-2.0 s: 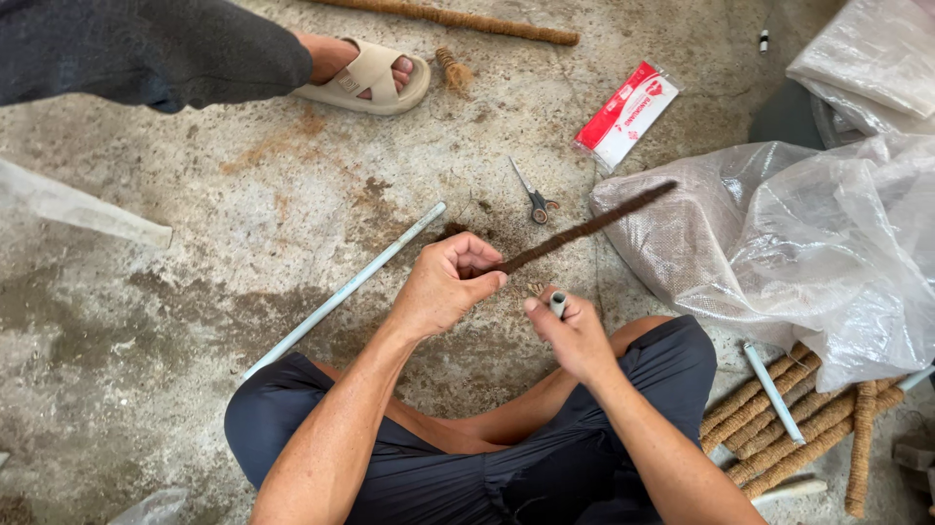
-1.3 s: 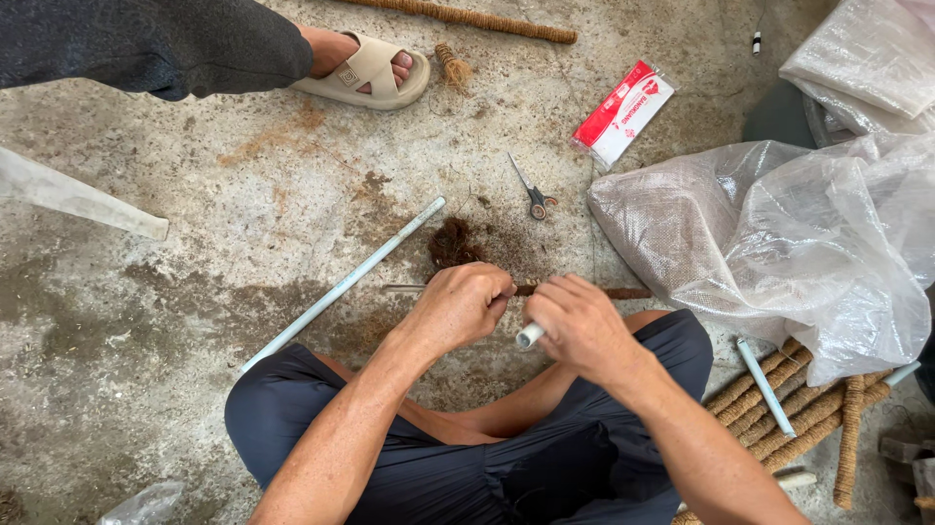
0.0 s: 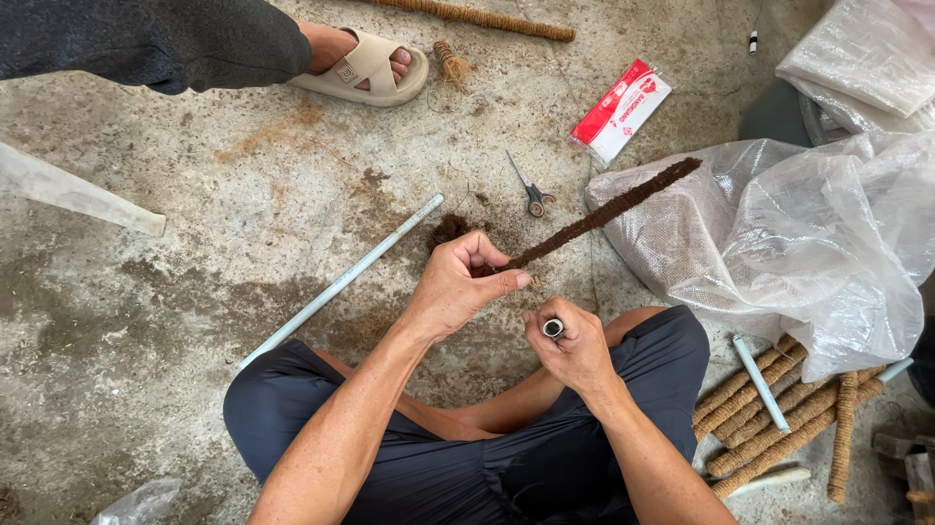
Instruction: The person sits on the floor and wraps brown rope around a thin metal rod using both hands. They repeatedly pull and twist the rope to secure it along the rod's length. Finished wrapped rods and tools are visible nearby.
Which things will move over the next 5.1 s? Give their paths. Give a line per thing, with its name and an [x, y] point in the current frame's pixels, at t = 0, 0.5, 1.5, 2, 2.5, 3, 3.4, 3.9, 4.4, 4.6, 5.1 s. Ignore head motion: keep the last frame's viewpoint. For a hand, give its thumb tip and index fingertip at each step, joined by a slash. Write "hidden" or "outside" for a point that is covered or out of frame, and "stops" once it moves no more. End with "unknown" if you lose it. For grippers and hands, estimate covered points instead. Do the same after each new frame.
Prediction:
thin rod wrapped in dark brown fiber: [555, 242] [557, 243] [547, 334] [564, 280] [534, 271] [549, 331] [534, 242] [505, 237] [507, 307] [522, 275] [519, 201]
short grey plastic tube: [554, 328] [554, 333] [575, 295] [560, 296] [516, 350] [570, 273] [536, 289] [487, 296] [518, 260] [533, 250] [528, 240]
left hand: [523, 278]/[505, 271] [522, 278]/[514, 271] [511, 332]/[511, 340] [514, 302]/[517, 297] [506, 287]/[504, 295] [509, 325]/[517, 325] [500, 267]/[496, 265] [478, 259]/[482, 253] [479, 304]/[486, 303] [495, 284]/[492, 281] [487, 244]/[487, 233]
right hand: [524, 318]/[546, 329] [526, 320]/[547, 330] [552, 309]/[573, 296] [540, 298]/[552, 313] [517, 348]/[521, 335] [544, 294]/[574, 290] [508, 290]/[520, 306] [487, 303]/[492, 288] [506, 293]/[524, 282] [510, 267]/[523, 271] [498, 245]/[508, 253]

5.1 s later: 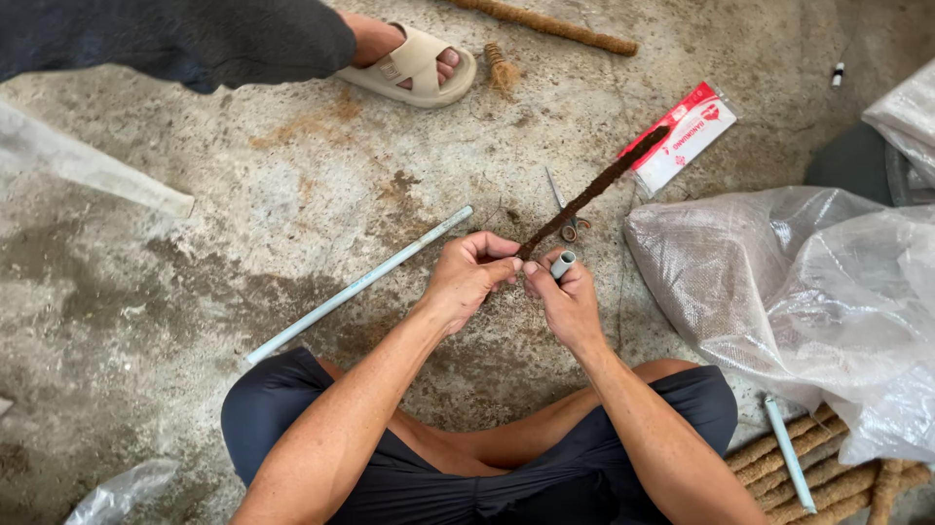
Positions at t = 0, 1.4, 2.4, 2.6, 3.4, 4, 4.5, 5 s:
thin rod wrapped in dark brown fiber: [558, 222] [586, 205] [532, 220] [551, 214] [568, 195] [563, 201] [529, 228] [514, 237]
short grey plastic tube: [562, 264] [590, 234] [548, 250] [565, 243] [572, 234] [568, 238] [544, 250] [533, 260]
clump of dark brown fiber: hidden [508, 283] [576, 260] [576, 260] [516, 267] [529, 251] [542, 264] [580, 271]
left hand: [518, 264]/[519, 251] [483, 283]/[473, 254] [508, 265]/[516, 270] [480, 248]/[489, 242] [428, 282]/[437, 265] [453, 271]/[453, 269] [452, 262]/[459, 264] [490, 271]/[484, 265]
right hand: [530, 265]/[539, 276] [564, 234]/[560, 235] [521, 259]/[519, 263] [535, 247]/[534, 255] [552, 234]/[557, 248] [544, 240]/[556, 259] [519, 262]/[530, 270] [509, 272]/[516, 278]

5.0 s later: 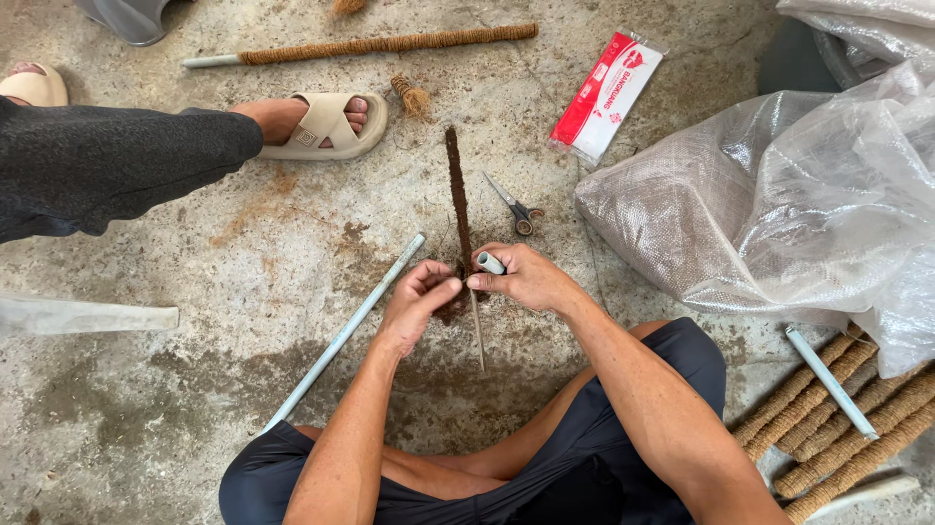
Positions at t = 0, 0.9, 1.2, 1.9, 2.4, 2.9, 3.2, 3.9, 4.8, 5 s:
thin rod wrapped in dark brown fiber: [466, 248] [504, 212] [485, 234] [473, 245] [473, 244] [466, 247] [463, 252] [485, 244] [474, 241] [479, 236]
short grey plastic tube: [491, 264] [527, 229] [513, 247] [498, 262] [500, 260] [493, 265] [491, 270] [509, 262] stops
clump of dark brown fiber: [451, 292] [436, 288] [449, 281] [441, 274] [438, 272] [434, 276] [432, 274] [395, 260] [441, 270] [444, 269]
left hand: [456, 285]/[452, 280] [437, 297]/[436, 280] [459, 279]/[456, 254] [462, 275]/[453, 273] [463, 274]/[458, 272] [449, 265]/[438, 272] [450, 266]/[442, 262] [405, 257]/[399, 256] [466, 277]/[460, 277] [469, 278]/[460, 278]
right hand: [468, 283]/[482, 285] [499, 244]/[505, 244] [486, 267]/[489, 268] [473, 282]/[495, 285] [473, 279]/[487, 277] [469, 284]/[483, 285] [468, 290]/[483, 288] [486, 279]/[497, 271] [474, 277]/[489, 280] [479, 274]/[488, 273]

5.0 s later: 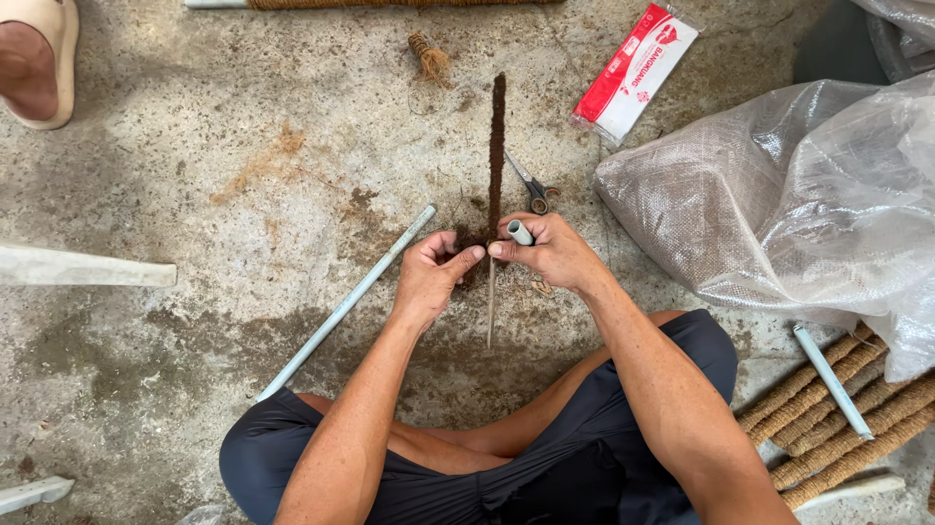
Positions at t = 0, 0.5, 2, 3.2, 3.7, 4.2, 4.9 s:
thin rod wrapped in dark brown fiber: [494, 210] [513, 202] [543, 191] [508, 197] [514, 193] [497, 204] [499, 210]
short grey plastic tube: [520, 233] [540, 221] [574, 204] [533, 227] [538, 225] [523, 233] [531, 241]
clump of dark brown fiber: [469, 244] [482, 246] [453, 258] [449, 239] [468, 245] [473, 244] [475, 253]
left hand: [479, 253]/[469, 252] [477, 256]/[468, 256] [461, 260]/[445, 217] [458, 240]/[457, 220] [465, 245]/[464, 239] [477, 246]/[471, 236] [484, 266]/[479, 242]
right hand: [492, 250]/[500, 249] [506, 236]/[517, 238] [543, 217]/[540, 218] [498, 241]/[493, 228] [502, 241]/[500, 234] [492, 251]/[503, 251] [500, 258]/[513, 260]

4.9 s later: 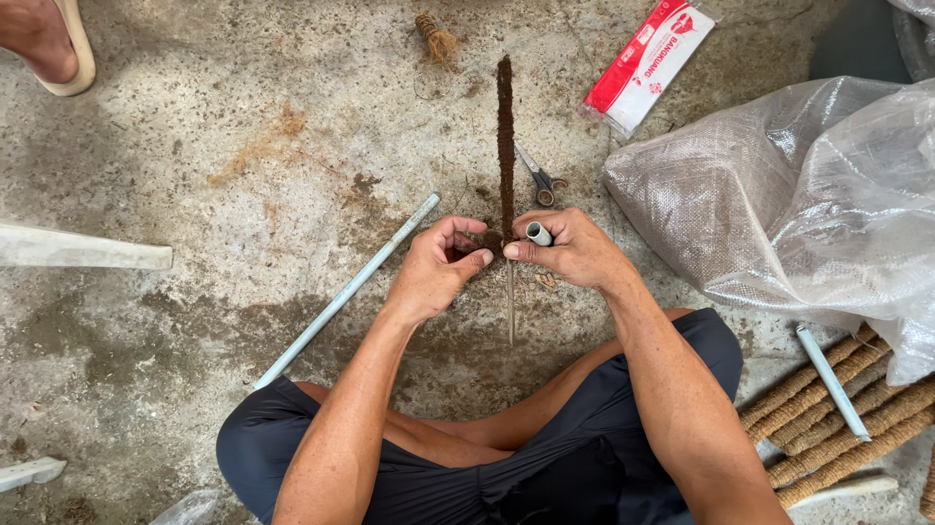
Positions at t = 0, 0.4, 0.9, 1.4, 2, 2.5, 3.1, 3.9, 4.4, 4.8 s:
thin rod wrapped in dark brown fiber: [507, 201] [492, 226] [499, 225] [496, 226] [530, 194] [518, 197] [519, 195] stops
short grey plastic tube: [539, 235] [527, 251] [536, 244] [532, 248] [562, 217] [546, 218] [545, 221] stops
clump of dark brown fiber: [481, 245] [475, 264] [474, 270] [468, 265] [474, 241] [483, 252] [484, 252] [480, 270] [484, 274] [485, 276]
left hand: [489, 259]/[485, 233] [483, 280]/[493, 262] [475, 288]/[496, 263] [488, 280]/[496, 249] [469, 248]/[466, 241] [492, 261]/[490, 253] [496, 259]/[495, 252] [496, 266]/[492, 263] [498, 272]/[490, 269] [505, 270]/[497, 264]
right hand: [506, 251]/[520, 253] [500, 271]/[516, 270] [507, 266]/[517, 262] [506, 269]/[509, 265] [523, 236]/[508, 214] [510, 231]/[501, 220] [510, 234]/[502, 227] [504, 239]/[507, 239] [505, 237]/[514, 241] [504, 238]/[514, 243]

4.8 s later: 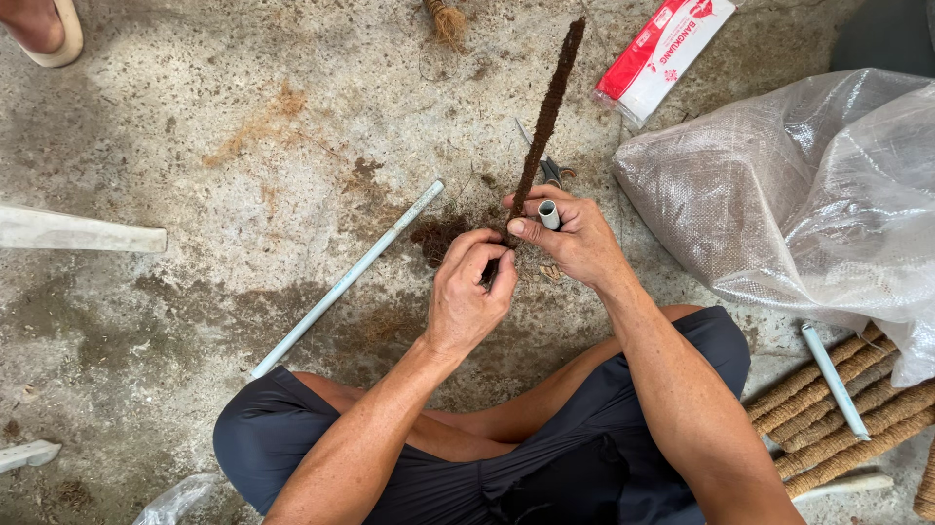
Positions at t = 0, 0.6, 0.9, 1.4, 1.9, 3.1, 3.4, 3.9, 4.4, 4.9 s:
short grey plastic tube: [549, 214] [547, 217] [544, 219] [543, 218] [541, 220] [540, 218] [544, 213] [546, 216] [557, 209] [573, 216]
left hand: [512, 260]/[505, 254] [510, 257]/[500, 215] [507, 255]/[498, 225] [506, 251]/[502, 227] [502, 250]/[499, 235] [495, 243]/[497, 243] [491, 239]/[493, 239] [491, 241]/[494, 236] [491, 243]/[493, 239] [500, 249]/[505, 246]
right hand: [511, 227]/[521, 232] [510, 229]/[520, 234] [508, 232]/[517, 233] [507, 230]/[515, 233] [507, 233]/[517, 235] [513, 225]/[507, 227] [518, 222]/[506, 217] [515, 229]/[510, 219] [531, 219]/[517, 209] [535, 218]/[516, 212]

